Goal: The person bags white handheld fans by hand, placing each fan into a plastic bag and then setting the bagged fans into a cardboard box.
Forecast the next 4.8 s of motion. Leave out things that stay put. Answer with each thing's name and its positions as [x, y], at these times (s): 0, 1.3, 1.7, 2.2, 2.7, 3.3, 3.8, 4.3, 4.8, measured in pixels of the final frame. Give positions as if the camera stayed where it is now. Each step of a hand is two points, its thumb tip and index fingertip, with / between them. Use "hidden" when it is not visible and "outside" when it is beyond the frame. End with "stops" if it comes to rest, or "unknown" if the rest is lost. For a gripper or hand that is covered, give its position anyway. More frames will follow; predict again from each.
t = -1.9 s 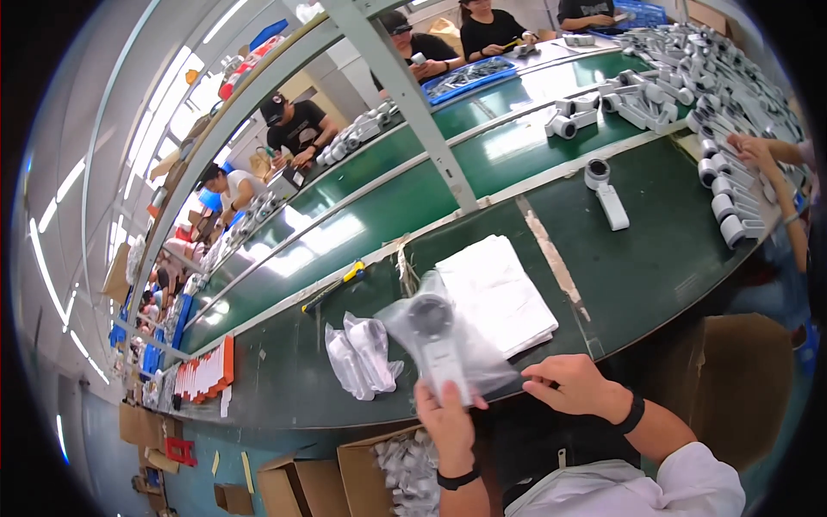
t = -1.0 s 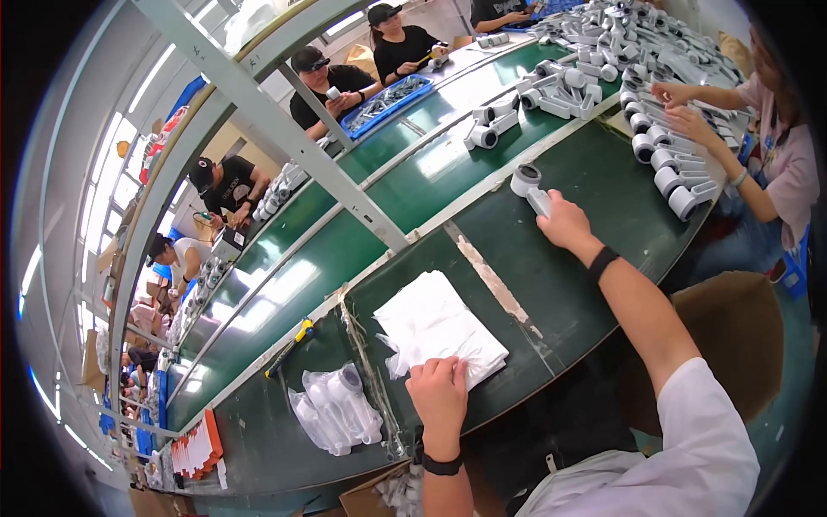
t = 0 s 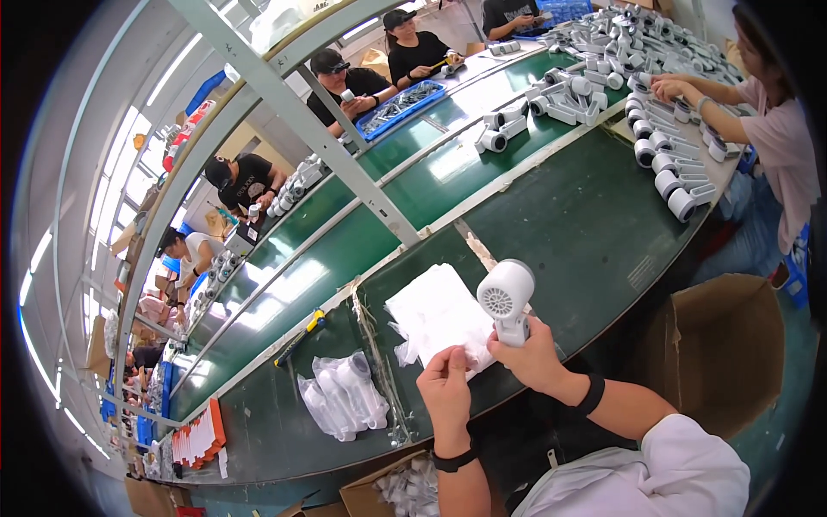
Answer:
white handheld fan: [508, 304] [491, 369] [488, 356] [477, 342] [465, 356] [402, 382] [303, 421] [310, 419] [310, 419]
clear plastic bag: [446, 323] [448, 327] [458, 336] [466, 339] [454, 348] [405, 376] [302, 419] [310, 419] [310, 419]
white handheld fan: [689, 202] [689, 202] [689, 202] [689, 202] [689, 202] [689, 202] [689, 202] [689, 202] [559, 264]
left hand: [458, 348]/[463, 348] [450, 360]/[451, 362] [479, 370]/[474, 369] [487, 398]/[481, 390] [475, 381]/[468, 361] [399, 404]/[409, 389] [314, 439]/[302, 442] [333, 424]/[315, 419] [475, 351]/[459, 340]
right hand: [489, 346]/[493, 331] [506, 378]/[489, 344] [499, 366]/[491, 337] [489, 354]/[481, 347] [478, 368]/[482, 348] [493, 394]/[489, 389] [512, 358]/[513, 357] [563, 282]/[560, 265] [588, 267]/[584, 250]

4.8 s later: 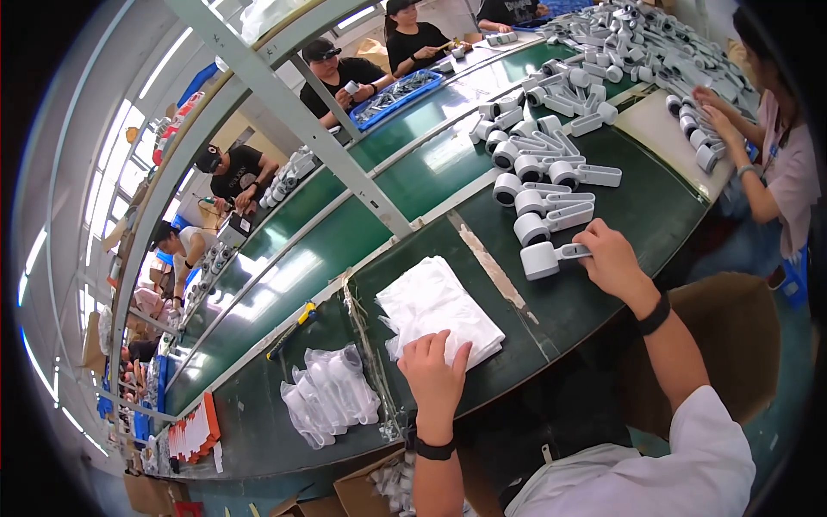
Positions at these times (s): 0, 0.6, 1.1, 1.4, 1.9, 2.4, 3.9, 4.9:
white handheld fan: [553, 257] [492, 314] [506, 298] [526, 360] [503, 368] [497, 330] [280, 437] [289, 423]
clear plastic bag: [439, 313] [435, 318] [445, 326] [441, 324] [451, 327] [494, 332] [280, 436] [289, 423]
left hand: [465, 345]/[449, 335] [462, 344]/[463, 339] [441, 346]/[446, 344] [454, 343]/[456, 342] [464, 357]/[463, 353] [522, 383]/[519, 378] [300, 452]/[283, 452] [353, 403]/[318, 397]
right hand: [582, 261]/[578, 243] [479, 368]/[489, 339] [502, 335]/[509, 312] [540, 378]/[533, 331] [524, 383]/[503, 346] [506, 351]/[508, 309] [505, 360]/[503, 357] [509, 362]/[509, 360]

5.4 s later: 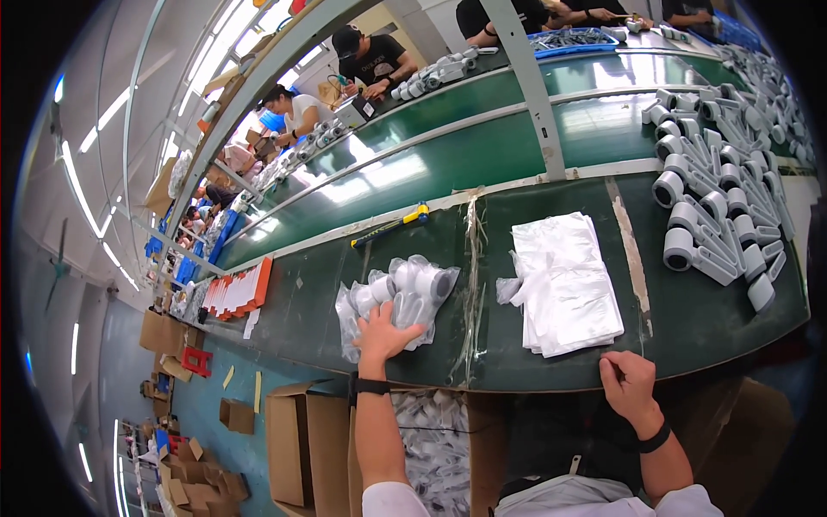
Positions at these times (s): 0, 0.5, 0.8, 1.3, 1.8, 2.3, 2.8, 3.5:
bunch of bagged white fans: [394, 302] [397, 302] [398, 301] [392, 316] [391, 316] [392, 315] [372, 328] [362, 462]
left hand: [422, 329]/[390, 304] [421, 330]/[390, 307] [421, 329]/[390, 305] [410, 344]/[385, 321] [414, 343]/[387, 321] [410, 338]/[386, 324] [396, 356]/[368, 341] [394, 475]/[371, 472]
right hand: [606, 359]/[607, 358] [610, 359]/[610, 358] [612, 355]/[614, 354] [617, 354]/[617, 353] [618, 351]/[619, 349] [618, 350]/[618, 349] [614, 355]/[615, 354] [624, 346]/[624, 343]

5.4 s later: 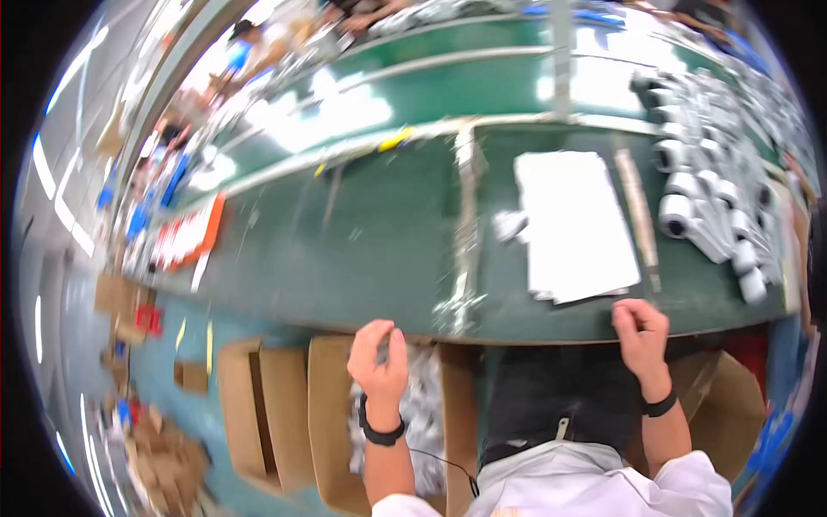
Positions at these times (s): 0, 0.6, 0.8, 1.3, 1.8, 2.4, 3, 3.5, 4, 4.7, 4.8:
white handheld fan: [687, 224] [687, 224] [679, 229] [709, 273] [684, 280] [658, 250] [653, 339] [630, 297] [635, 284] [480, 259] [406, 252]
clear plastic bag: [575, 225] [575, 225] [575, 225] [575, 225] [581, 219] [595, 227] [605, 237] [622, 265] [634, 291] [483, 261] [410, 254]
left hand: [390, 334]/[386, 327] [464, 280]/[461, 272] [463, 278]/[460, 270] [587, 275]/[584, 260] [580, 255]/[576, 251] [603, 261]/[599, 263] [603, 249]/[597, 253] [623, 281]/[614, 279] [599, 311]/[590, 289] [481, 299]/[475, 277] [418, 287]/[408, 273]
right hand: [625, 309]/[622, 308] [706, 261]/[718, 243] [686, 258]/[696, 238] [691, 299]/[692, 280] [659, 313]/[664, 286] [618, 288]/[643, 262] [651, 360]/[658, 297] [622, 321]/[615, 281] [623, 301]/[626, 271] [612, 319]/[618, 309] [655, 282]/[667, 268]

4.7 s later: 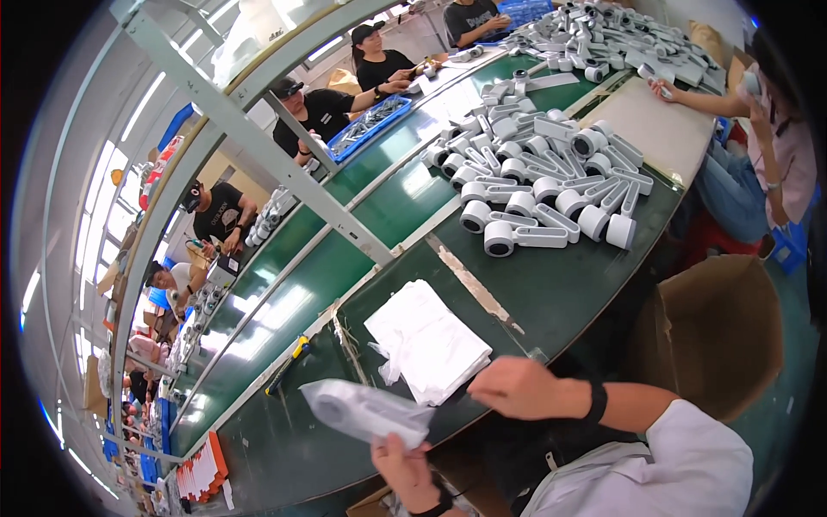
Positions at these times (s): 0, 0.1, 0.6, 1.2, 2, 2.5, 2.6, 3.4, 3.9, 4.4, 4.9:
white handheld fan: [363, 414] [332, 428] [319, 423] stops
clear plastic bag: [366, 414] [334, 428] [316, 422] stops
white handheld fan: [518, 238] [518, 238] [512, 249] [498, 329] [478, 320] [491, 313] [505, 324] [486, 376] [476, 339] [454, 369] [334, 414]
clear plastic bag: [426, 340] [426, 340] [426, 340] [423, 336] [419, 343] [429, 346] [432, 345] [441, 354] [477, 341] [454, 374] [337, 417]
left hand: [389, 432]/[383, 419] [357, 443]/[349, 436] [338, 438]/[313, 441] [447, 363]/[441, 361] [444, 365]/[447, 362] [440, 365]/[441, 360] [440, 363]/[441, 359] [457, 370]/[451, 362] [520, 396]/[513, 391] [473, 402]/[458, 381] [358, 439]/[344, 440]
right hand: [481, 388]/[480, 380] [505, 334]/[506, 318] [538, 267]/[540, 250] [513, 366]/[498, 338] [472, 364]/[480, 340] [497, 354]/[504, 321] [512, 360]/[516, 325] [509, 386]/[486, 357] [488, 359]/[486, 324] [467, 397]/[464, 359] [480, 405]/[479, 399]

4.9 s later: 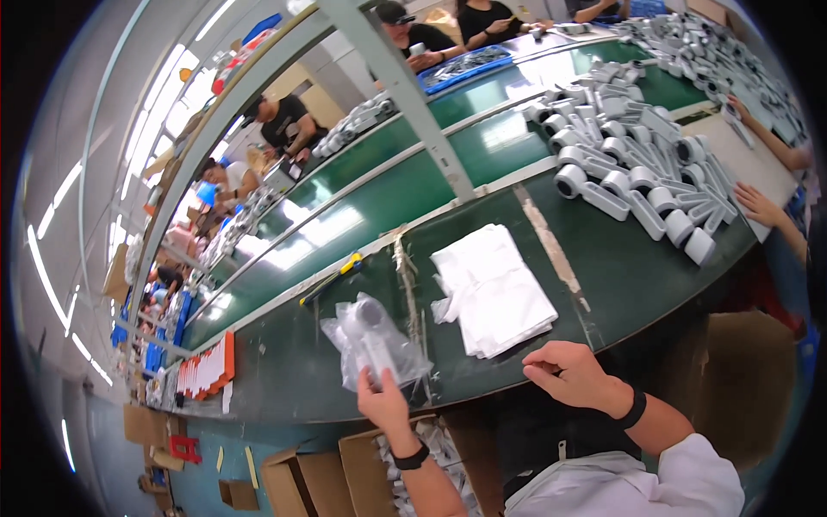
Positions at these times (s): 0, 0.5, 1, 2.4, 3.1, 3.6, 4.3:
white handheld fan: [632, 198] [632, 198] [628, 194] [576, 271] [560, 338] [555, 293] [521, 320]
clear plastic bag: [494, 290] [494, 290] [496, 282] [500, 290] [505, 291] [554, 293] [525, 323]
left hand: [388, 370]/[372, 368] [455, 342]/[435, 332] [499, 313]/[494, 312] [502, 318]/[507, 319] [518, 312]/[520, 310] [575, 352]/[572, 341] [527, 358]/[527, 335]
right hand: [530, 368]/[532, 362] [667, 278]/[672, 269] [615, 220]/[618, 199] [557, 315]/[571, 296] [581, 352]/[559, 313] [566, 318]/[578, 274] [558, 314]/[559, 302]

